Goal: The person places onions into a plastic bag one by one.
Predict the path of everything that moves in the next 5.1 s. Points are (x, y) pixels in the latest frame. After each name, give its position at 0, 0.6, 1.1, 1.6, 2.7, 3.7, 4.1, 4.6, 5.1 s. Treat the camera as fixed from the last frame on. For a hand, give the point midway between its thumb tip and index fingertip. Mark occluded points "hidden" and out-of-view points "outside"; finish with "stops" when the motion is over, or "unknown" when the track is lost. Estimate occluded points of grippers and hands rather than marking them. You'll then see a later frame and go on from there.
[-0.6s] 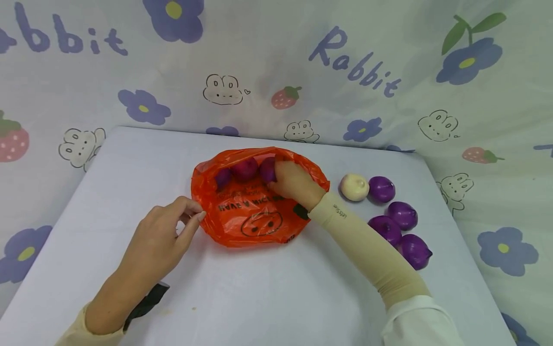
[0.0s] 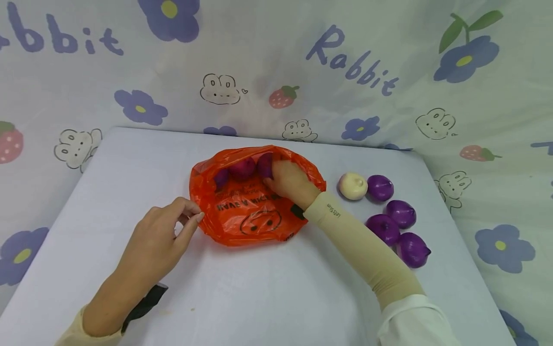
right hand: (259, 175) (259, 177) (263, 173) (256, 175) (295, 203) (360, 215) (370, 222) (372, 226) (371, 231)

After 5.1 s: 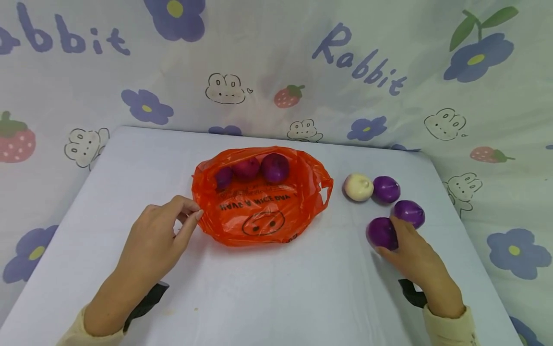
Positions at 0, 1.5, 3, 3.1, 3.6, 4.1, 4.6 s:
purple onion: (383, 234) (376, 232) (356, 213) (352, 211) (320, 204) (288, 197) (262, 191)
right hand: (376, 233) (367, 233) (349, 216) (345, 216) (312, 208) (279, 201) (255, 191)

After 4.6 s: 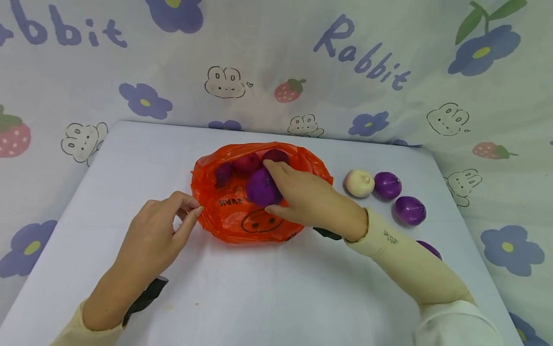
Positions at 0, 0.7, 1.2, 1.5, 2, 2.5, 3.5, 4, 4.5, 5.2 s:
purple onion: (264, 188) (229, 195) (228, 197) (228, 198) (227, 200) (225, 202) stops
right hand: (256, 188) (220, 198) (219, 202) (220, 205) (216, 207) (214, 202) (218, 202) (224, 203) (231, 204) (263, 217)

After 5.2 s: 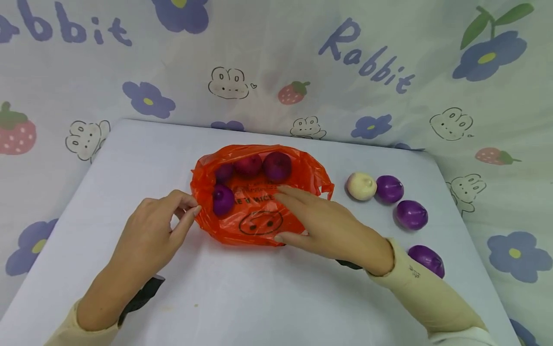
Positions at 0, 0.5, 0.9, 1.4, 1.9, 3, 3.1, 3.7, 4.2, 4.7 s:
right hand: (265, 218) (315, 229) (344, 234) (372, 248) (408, 247) (413, 256) (413, 257) (415, 261) (413, 260) (405, 255)

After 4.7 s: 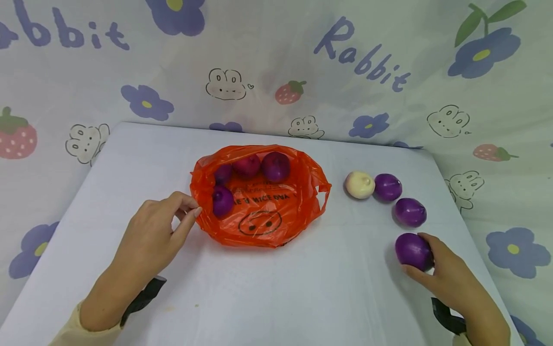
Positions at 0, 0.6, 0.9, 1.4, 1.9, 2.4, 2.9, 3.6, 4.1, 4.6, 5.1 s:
purple onion: (415, 252) (400, 242) (388, 237) (367, 225) (345, 209) (310, 199) (286, 194) (259, 188) (249, 192) stops
right hand: (404, 253) (388, 243) (377, 239) (357, 226) (333, 214) (298, 204) (276, 198) (250, 191) (242, 195) stops

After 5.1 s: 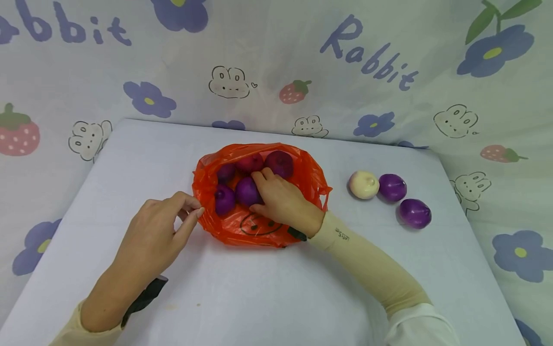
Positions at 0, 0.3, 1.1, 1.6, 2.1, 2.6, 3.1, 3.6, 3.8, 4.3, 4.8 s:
right hand: (242, 194) (241, 193) (246, 191) (260, 202) (290, 221) (343, 218) (399, 205) (415, 206) (416, 207) (410, 208) (410, 208)

